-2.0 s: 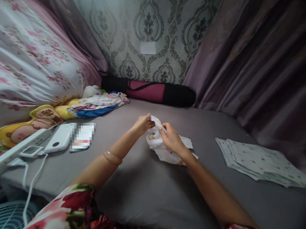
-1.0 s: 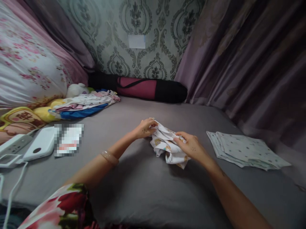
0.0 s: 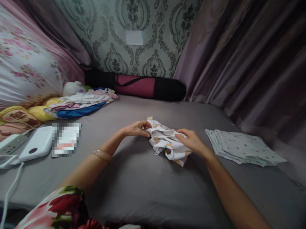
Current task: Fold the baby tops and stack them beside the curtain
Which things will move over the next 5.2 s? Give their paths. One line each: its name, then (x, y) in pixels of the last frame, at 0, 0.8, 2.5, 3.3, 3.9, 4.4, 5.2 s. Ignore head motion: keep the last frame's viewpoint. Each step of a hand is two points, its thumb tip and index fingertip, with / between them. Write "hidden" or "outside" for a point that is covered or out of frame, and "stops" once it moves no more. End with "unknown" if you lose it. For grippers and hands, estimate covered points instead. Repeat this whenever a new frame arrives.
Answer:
white lion-print baby top: (167, 141) (159, 125) (148, 105) (149, 109) (153, 105) (153, 102) (146, 121)
left hand: (151, 136)/(152, 129) (138, 91)/(139, 94) (123, 56)/(123, 60) (129, 73)/(126, 76) (129, 85)/(125, 89) (130, 75)/(126, 78) (85, 58)/(87, 52)
right hand: (176, 134)/(175, 133) (180, 114)/(176, 113) (180, 81)/(177, 83) (173, 88)/(178, 91) (183, 103)/(182, 105) (176, 81)/(178, 85) (206, 79)/(199, 81)

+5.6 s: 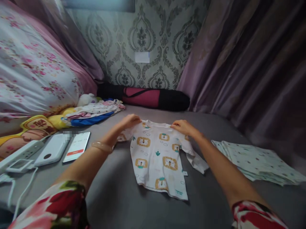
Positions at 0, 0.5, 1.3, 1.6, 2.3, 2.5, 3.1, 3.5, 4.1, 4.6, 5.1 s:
white lion-print baby top: (158, 154) (158, 152) (157, 148) (157, 145) (155, 141) (154, 140) (154, 140) (154, 141) (158, 142) (158, 140) (156, 138)
left hand: (142, 121)/(139, 124) (142, 123)/(141, 125) (148, 120)/(146, 121) (148, 118)/(146, 119) (160, 147)/(160, 147) (172, 153)/(173, 153) (173, 130)/(176, 128) (180, 135)/(176, 127) (155, 128)/(155, 122) (113, 139)/(110, 137) (100, 126)/(105, 126)
right hand: (170, 126)/(171, 128) (168, 127)/(169, 129) (162, 122)/(163, 123) (162, 121)/(163, 121) (191, 152)/(196, 154) (192, 154)/(195, 156) (210, 129)/(207, 128) (210, 136)/(206, 136) (181, 133)/(182, 129) (174, 127)/(176, 123) (147, 125)/(146, 123)

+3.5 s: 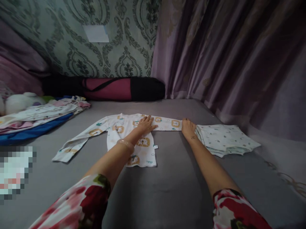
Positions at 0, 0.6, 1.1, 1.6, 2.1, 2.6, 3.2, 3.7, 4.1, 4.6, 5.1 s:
left hand: (157, 126)/(153, 119) (127, 125)/(127, 118) (73, 148)/(69, 147) (51, 136)/(61, 134) (62, 129)/(58, 127) (72, 128)/(68, 129) (117, 164)/(116, 158) (99, 157)/(106, 153) (81, 167)/(88, 166) (79, 170)/(86, 172) (142, 142)/(145, 141)
right hand: (186, 122)/(183, 122) (159, 124)/(159, 119) (150, 119)/(152, 114) (118, 122)/(117, 120) (102, 122)/(106, 117) (120, 113)/(121, 111) (151, 168)/(151, 163) (158, 163)/(146, 164) (157, 162)/(148, 164) (160, 163)/(155, 166) (156, 129)/(153, 128)

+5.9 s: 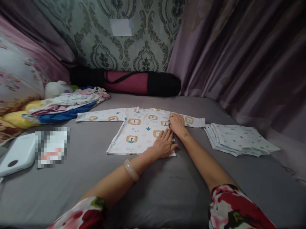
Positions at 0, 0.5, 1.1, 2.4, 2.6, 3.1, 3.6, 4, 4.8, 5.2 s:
left hand: (178, 146)/(173, 134) (155, 145)/(157, 149) (122, 119)/(119, 120) (135, 138)/(133, 129) (133, 142)/(133, 131) (119, 132)/(119, 135) (121, 125)/(120, 127) (122, 123)/(121, 123) (120, 127)/(119, 122) (135, 142)/(135, 132)
right hand: (170, 120)/(168, 119) (157, 132)/(158, 124) (125, 124)/(127, 119) (151, 139)/(153, 129) (152, 147)/(152, 136) (157, 157)/(155, 160) (127, 135)/(126, 129) (121, 136)/(126, 127) (119, 166)/(112, 164) (151, 141)/(151, 130)

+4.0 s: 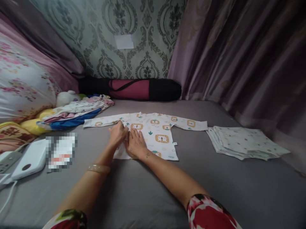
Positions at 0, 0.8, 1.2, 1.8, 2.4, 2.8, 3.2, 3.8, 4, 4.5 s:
left hand: (125, 128)/(124, 128) (123, 132)/(123, 127) (137, 146)/(138, 136) (128, 149)/(130, 138) (141, 132)/(142, 132) (168, 122)/(170, 118) (172, 126)/(169, 117) (173, 128)/(171, 116) (168, 118)/(164, 111) (136, 110)/(141, 116)
right hand: (124, 140)/(129, 131) (122, 170)/(116, 167) (153, 145)/(153, 134) (170, 178)/(160, 162) (201, 123)/(204, 125) (204, 112)/(205, 112) (205, 107)/(205, 108) (182, 99)/(182, 100) (179, 98)/(178, 99) (143, 109)/(143, 117)

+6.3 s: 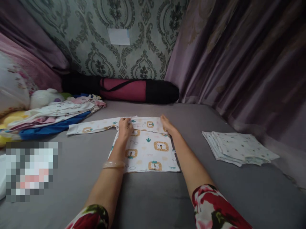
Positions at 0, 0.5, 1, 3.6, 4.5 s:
right hand: (161, 115)/(161, 114) (155, 123)/(160, 118) (155, 124)/(161, 118) (112, 129)/(122, 117) (140, 115)/(135, 118)

